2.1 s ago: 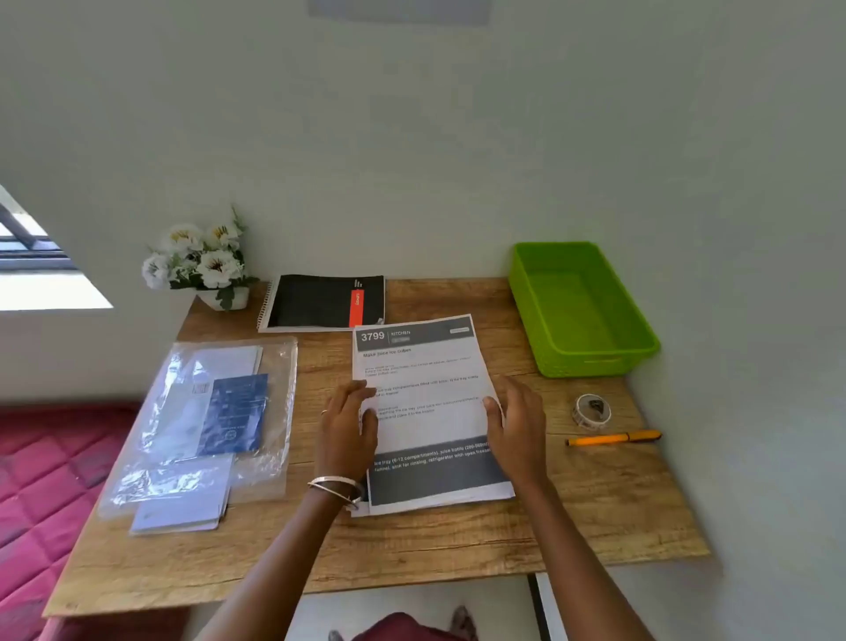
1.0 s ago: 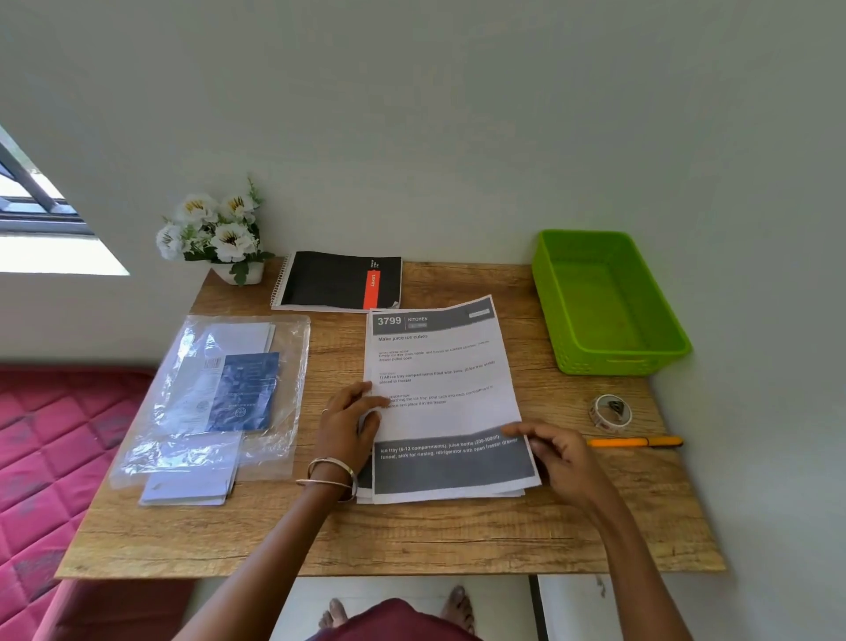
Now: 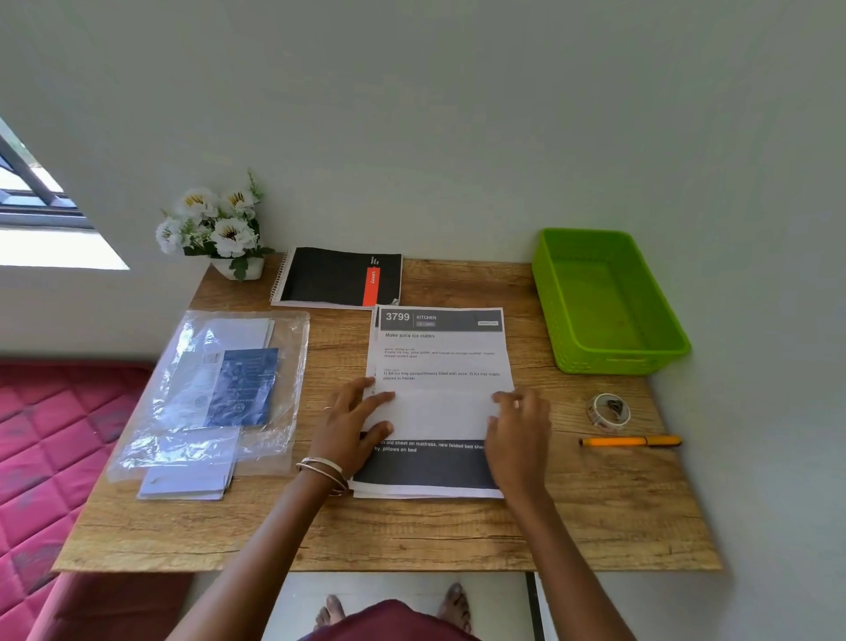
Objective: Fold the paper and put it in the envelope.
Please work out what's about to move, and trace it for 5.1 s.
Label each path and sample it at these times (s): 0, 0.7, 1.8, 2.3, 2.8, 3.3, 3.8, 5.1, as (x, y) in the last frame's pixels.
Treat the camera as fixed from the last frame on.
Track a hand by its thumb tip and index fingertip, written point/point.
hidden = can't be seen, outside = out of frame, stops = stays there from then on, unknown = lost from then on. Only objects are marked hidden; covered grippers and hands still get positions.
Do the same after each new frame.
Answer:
printed paper sheet (3799): (442, 377) (442, 379) (444, 386) (436, 390) (434, 392) (439, 392) (443, 392) (439, 409)
left hand: (392, 422)/(387, 389) (390, 424)/(390, 394) (385, 413)/(372, 371) (389, 412)/(394, 372) (389, 414)/(393, 377) (392, 417)/(392, 348) (394, 416)/(378, 325) (408, 431)/(405, 390)
right hand: (493, 419)/(495, 398) (483, 453)/(499, 416) (505, 355)/(497, 340) (453, 374)/(450, 358) (464, 375)/(469, 343) (481, 378)/(479, 340) (478, 380)/(478, 348) (478, 415)/(474, 379)

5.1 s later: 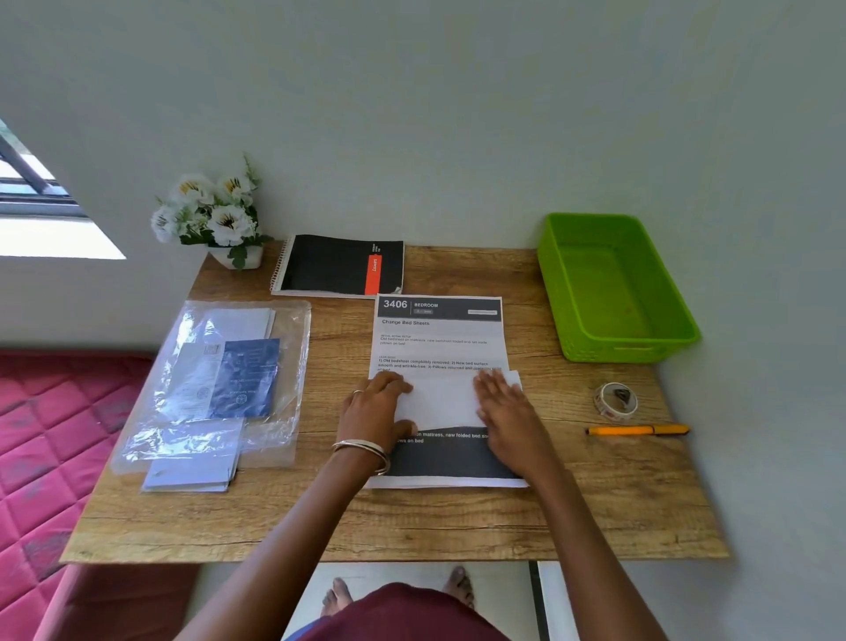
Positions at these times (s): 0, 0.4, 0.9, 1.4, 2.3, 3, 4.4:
long white envelope: (206, 395) (206, 395) (206, 395) (206, 395) (206, 395) (206, 395) (134, 384)
left hand: (413, 421)/(409, 380) (412, 417)/(405, 361) (396, 380)/(383, 386) (386, 379)/(376, 361) (353, 405)/(348, 384) (174, 483)/(184, 472) (47, 283)/(70, 281)
right hand: (483, 404)/(480, 368) (491, 404)/(498, 354) (508, 381)/(507, 371) (521, 366)/(516, 381) (498, 369)/(495, 363) (245, 457)/(248, 424) (250, 446)/(254, 428)

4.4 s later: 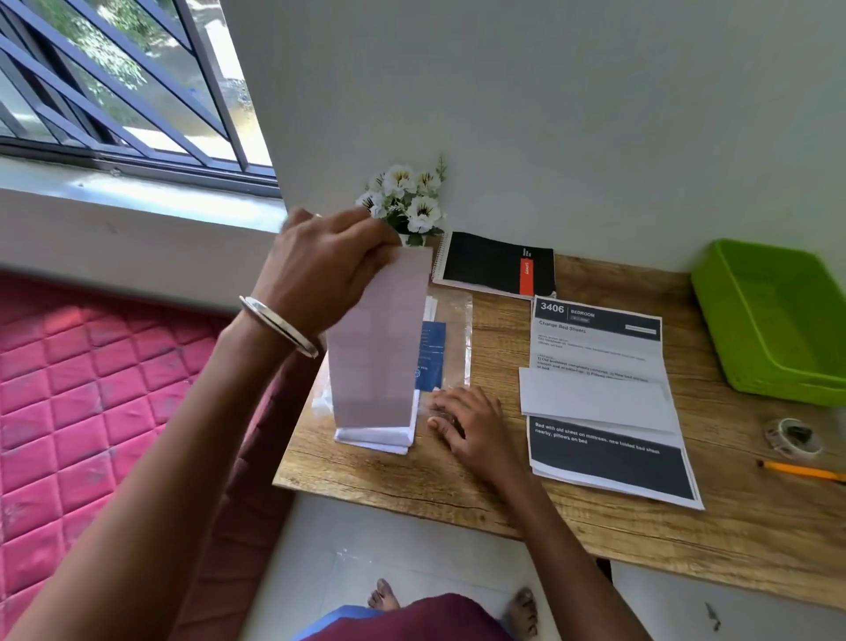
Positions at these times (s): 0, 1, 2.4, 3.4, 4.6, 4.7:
long white envelope: (378, 338) (547, 399) (560, 390) (560, 384) (569, 391) (564, 394)
left hand: (395, 238)/(391, 240) (606, 266)/(618, 262) (647, 305)/(651, 320) (620, 436)/(610, 324) (588, 439)/(592, 353) (593, 440)/(599, 353)
right hand: (433, 414)/(431, 400) (622, 320)/(646, 259) (658, 340)/(642, 355) (666, 368)/(658, 361) (688, 370)/(685, 373) (661, 381)/(668, 401)

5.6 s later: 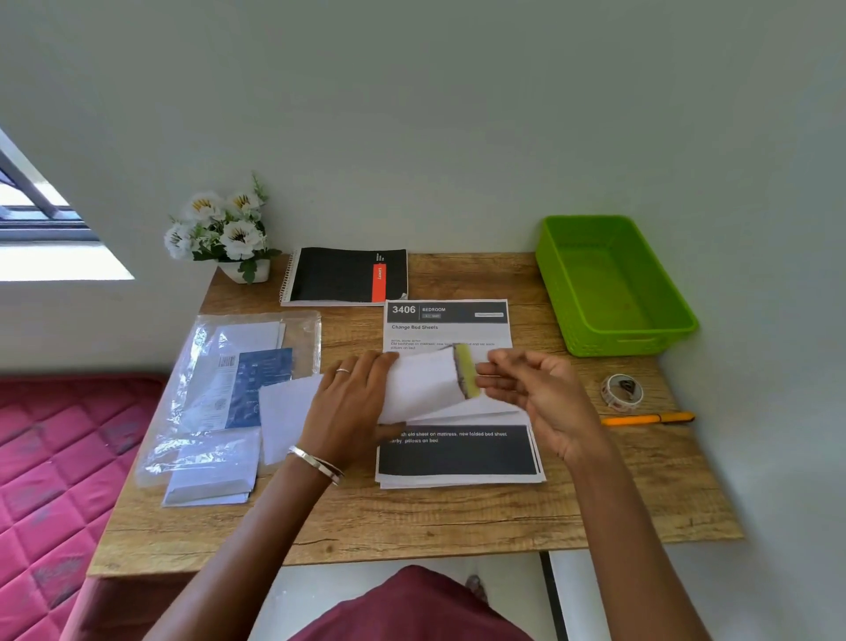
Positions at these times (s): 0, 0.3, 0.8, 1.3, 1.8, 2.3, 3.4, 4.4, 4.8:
printed paper sheet (3799): (476, 411) (447, 397) (448, 394) (487, 359) (522, 319) (524, 357) (518, 351) hidden hidden
long white envelope: (377, 399) (341, 389) (339, 390) (345, 391) (358, 393) (354, 392) (360, 395) (395, 399) (397, 402)
left hand: (403, 430)/(391, 360) (371, 415)/(352, 346) (371, 421)/(351, 350) (374, 422)/(356, 352) (391, 415)/(368, 343) (390, 422)/(368, 344) (396, 428)/(373, 348) (431, 431)/(408, 350) (438, 433)/(415, 353)
right hand: (494, 356)/(487, 360) (485, 389)/(508, 359) (475, 399)/(491, 350) (540, 342)/(543, 335) (616, 315)/(622, 306) (603, 336)/(601, 327) (572, 334)/(574, 297) (460, 370)/(456, 389) (460, 366)/(463, 394)

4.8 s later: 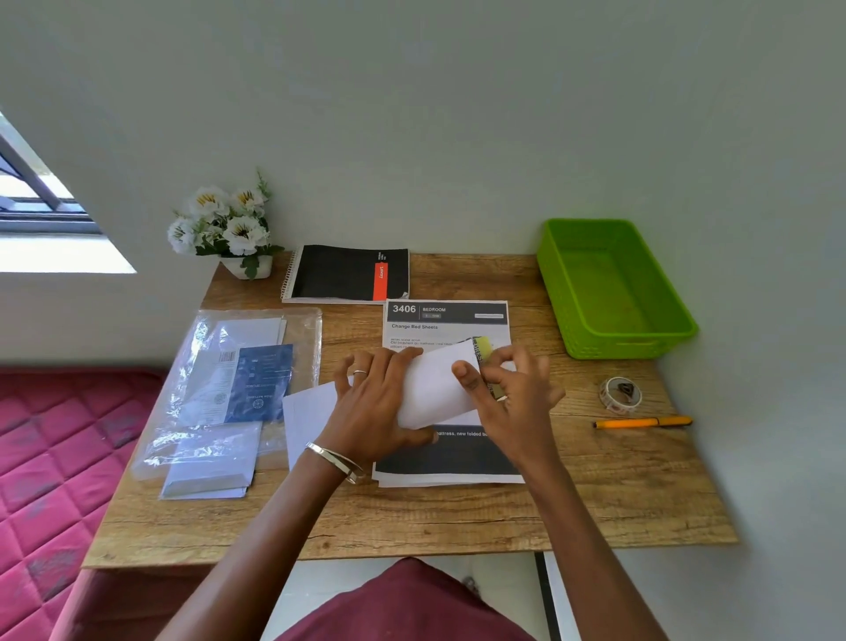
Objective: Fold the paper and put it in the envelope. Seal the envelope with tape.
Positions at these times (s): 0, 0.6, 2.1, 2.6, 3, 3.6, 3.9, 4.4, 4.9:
long white envelope: (397, 399) (405, 404) (422, 421) (424, 349) (452, 364) (447, 399) stops
small tape roll: (621, 395) (621, 395) (621, 395) (621, 395) (621, 395) (621, 395) (621, 395) (631, 386) (647, 380)
left hand: (436, 431)/(415, 351) (454, 443)/(410, 341) (447, 314)/(446, 327) (356, 246)/(357, 241) (357, 323)/(368, 327) (381, 401)/(376, 365) (379, 412)/(402, 381) (487, 404)/(497, 393) (587, 401)/(590, 395)
right hand: (460, 365)/(463, 392) (470, 375)/(502, 342) (501, 355)/(486, 365) (464, 380)/(453, 397) (520, 372)/(539, 346) (502, 389)/(518, 359) (479, 400)/(478, 390) (627, 404)/(611, 386) (634, 405)/(628, 391)

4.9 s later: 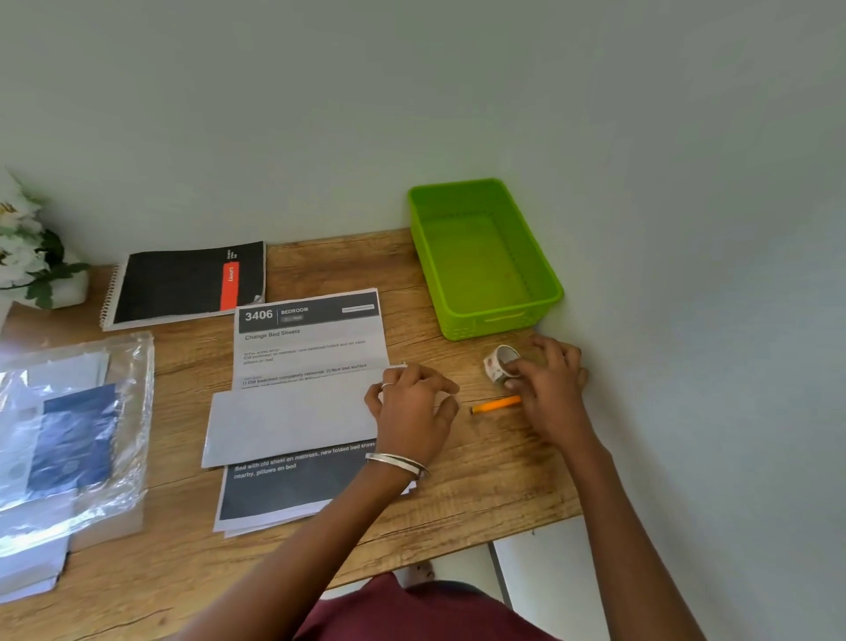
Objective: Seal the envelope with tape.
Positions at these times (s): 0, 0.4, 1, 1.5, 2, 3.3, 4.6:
small tape roll: (502, 363) (491, 366) (466, 380) (492, 367) (503, 363) stops
small piece of tape: hidden hidden hidden (428, 373) (397, 368) (384, 386) (397, 376)
left hand: (453, 392)/(457, 385) (478, 381)/(473, 371) (450, 377)/(444, 383) (422, 370)/(425, 376) (386, 366)/(394, 371) (350, 389)/(357, 385) (377, 385)/(386, 372)
right hand: (510, 382)/(503, 367) (483, 382)/(489, 375) (457, 399)/(463, 387) (491, 380)/(497, 367) (506, 376)/(507, 366) (393, 395)/(396, 382) (398, 379)/(414, 371)

